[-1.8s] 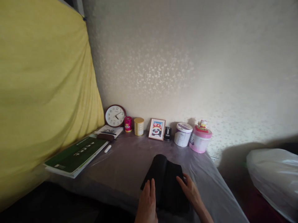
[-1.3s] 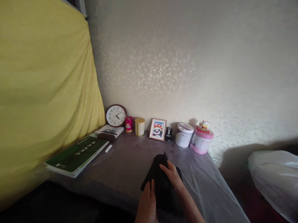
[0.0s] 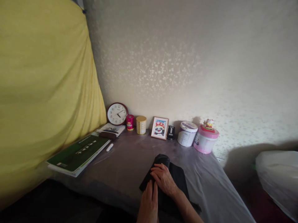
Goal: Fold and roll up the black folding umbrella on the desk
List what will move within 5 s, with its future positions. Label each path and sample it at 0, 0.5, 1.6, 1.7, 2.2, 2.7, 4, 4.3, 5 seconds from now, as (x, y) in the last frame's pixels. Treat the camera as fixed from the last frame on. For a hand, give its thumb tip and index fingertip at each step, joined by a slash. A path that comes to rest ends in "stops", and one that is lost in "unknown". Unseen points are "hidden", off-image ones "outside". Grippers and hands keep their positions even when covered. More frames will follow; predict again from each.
left hand: (149, 203)/(156, 183) (150, 208)/(155, 183) (152, 217)/(154, 183) (152, 217)/(154, 184) (150, 214)/(152, 186) (157, 205)/(158, 186) (152, 216)/(155, 182) (152, 214)/(154, 181) (150, 208)/(151, 178)
right hand: (154, 173)/(149, 176) (159, 157)/(156, 158) (176, 169)/(174, 172) (172, 165)/(170, 168) (159, 164)/(159, 160) (154, 167)/(150, 169) (162, 165)/(160, 159) (172, 169)/(169, 163) (184, 173)/(180, 174)

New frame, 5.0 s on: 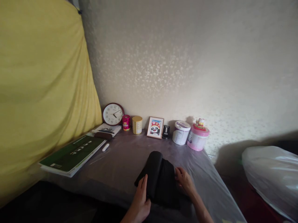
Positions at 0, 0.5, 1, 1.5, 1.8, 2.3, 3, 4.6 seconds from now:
left hand: (146, 202)/(147, 174) (144, 200)/(145, 174) (145, 203)/(147, 176) (146, 206)/(147, 177) (147, 206)/(149, 179) (144, 204)/(147, 184) (142, 199)/(150, 178) (149, 199)/(147, 172)
right hand: (177, 169)/(174, 170) (173, 162)/(172, 168) (177, 165)/(174, 170) (164, 151)/(163, 158) (157, 153)/(155, 155) (149, 159)/(147, 163) (152, 156)/(149, 156) unknown

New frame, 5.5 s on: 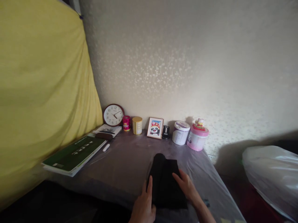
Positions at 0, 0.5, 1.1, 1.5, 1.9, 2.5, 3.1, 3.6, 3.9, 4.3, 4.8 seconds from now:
left hand: (148, 207)/(150, 176) (149, 209)/(150, 179) (151, 207)/(154, 180) (147, 200)/(155, 181) (145, 200)/(153, 180) (148, 214)/(152, 180) (147, 216)/(152, 181) (147, 217)/(152, 181) (148, 213)/(151, 179) (146, 211)/(147, 187) (150, 200)/(154, 181)
right hand: (171, 170)/(170, 170) (153, 164)/(154, 166) (151, 168)/(147, 170) (150, 168)/(147, 172) (153, 156)/(152, 161) (180, 173)/(177, 174) (165, 164)/(164, 163) (165, 164)/(164, 163) (154, 160)/(154, 159) (149, 165)/(149, 163) (148, 169)/(145, 170)

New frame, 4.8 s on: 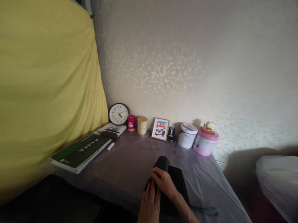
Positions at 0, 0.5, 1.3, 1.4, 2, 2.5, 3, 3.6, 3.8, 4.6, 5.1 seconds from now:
left hand: (154, 206)/(159, 186) (149, 203)/(157, 184) (148, 205)/(156, 184) (149, 205)/(156, 184) (149, 202)/(155, 184) (149, 215)/(152, 189) (154, 213)/(158, 185) (152, 216)/(155, 184) (151, 215)/(154, 183) (151, 218)/(153, 182) (150, 217)/(151, 181)
right hand: (153, 172)/(149, 174) (156, 164)/(153, 168) (181, 178)/(181, 178) (180, 179)/(181, 178) (163, 165)/(163, 163) (155, 167)/(156, 164) (153, 172)/(150, 174) (157, 165)/(153, 168) (160, 159)/(157, 159) (177, 176)/(177, 176) (165, 166)/(164, 164)

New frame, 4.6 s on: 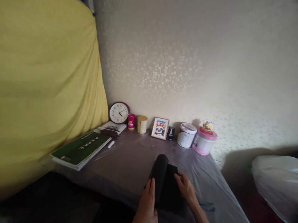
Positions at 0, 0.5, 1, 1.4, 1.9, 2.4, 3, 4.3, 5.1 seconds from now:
black folding umbrella: (163, 182) (162, 182) (160, 182) (160, 183) (162, 181) (160, 181) (162, 182) (158, 181) (157, 180)
left hand: (150, 214)/(153, 180) (150, 213)/(151, 179) (150, 211)/(150, 179) (149, 210)/(149, 177) (149, 210)/(153, 181) (148, 207)/(153, 180) (147, 206)/(152, 179) (146, 205)/(147, 177) (144, 208)/(148, 180)
right hand: (176, 174)/(176, 174) (165, 164)/(164, 162) (156, 164)/(155, 163) (155, 167)/(152, 168) (153, 174)/(149, 175) (156, 158)/(152, 160) (178, 171)/(175, 172) (151, 169)/(149, 168) (150, 171)/(146, 172)

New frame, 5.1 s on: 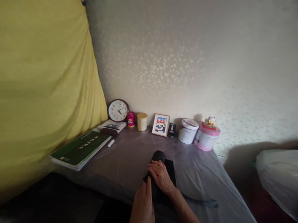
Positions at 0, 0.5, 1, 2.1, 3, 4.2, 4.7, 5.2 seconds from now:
left hand: (146, 207)/(149, 179) (146, 205)/(148, 178) (146, 201)/(147, 177) (145, 201)/(145, 178) (145, 201)/(144, 176) (145, 200)/(143, 178) stops
right hand: (151, 170)/(147, 171) (157, 154)/(154, 153) (177, 164)/(173, 165) (152, 166)/(151, 164) (148, 175)/(144, 172) (166, 157)/(165, 154) (166, 174)/(167, 169) (153, 169)/(153, 164)

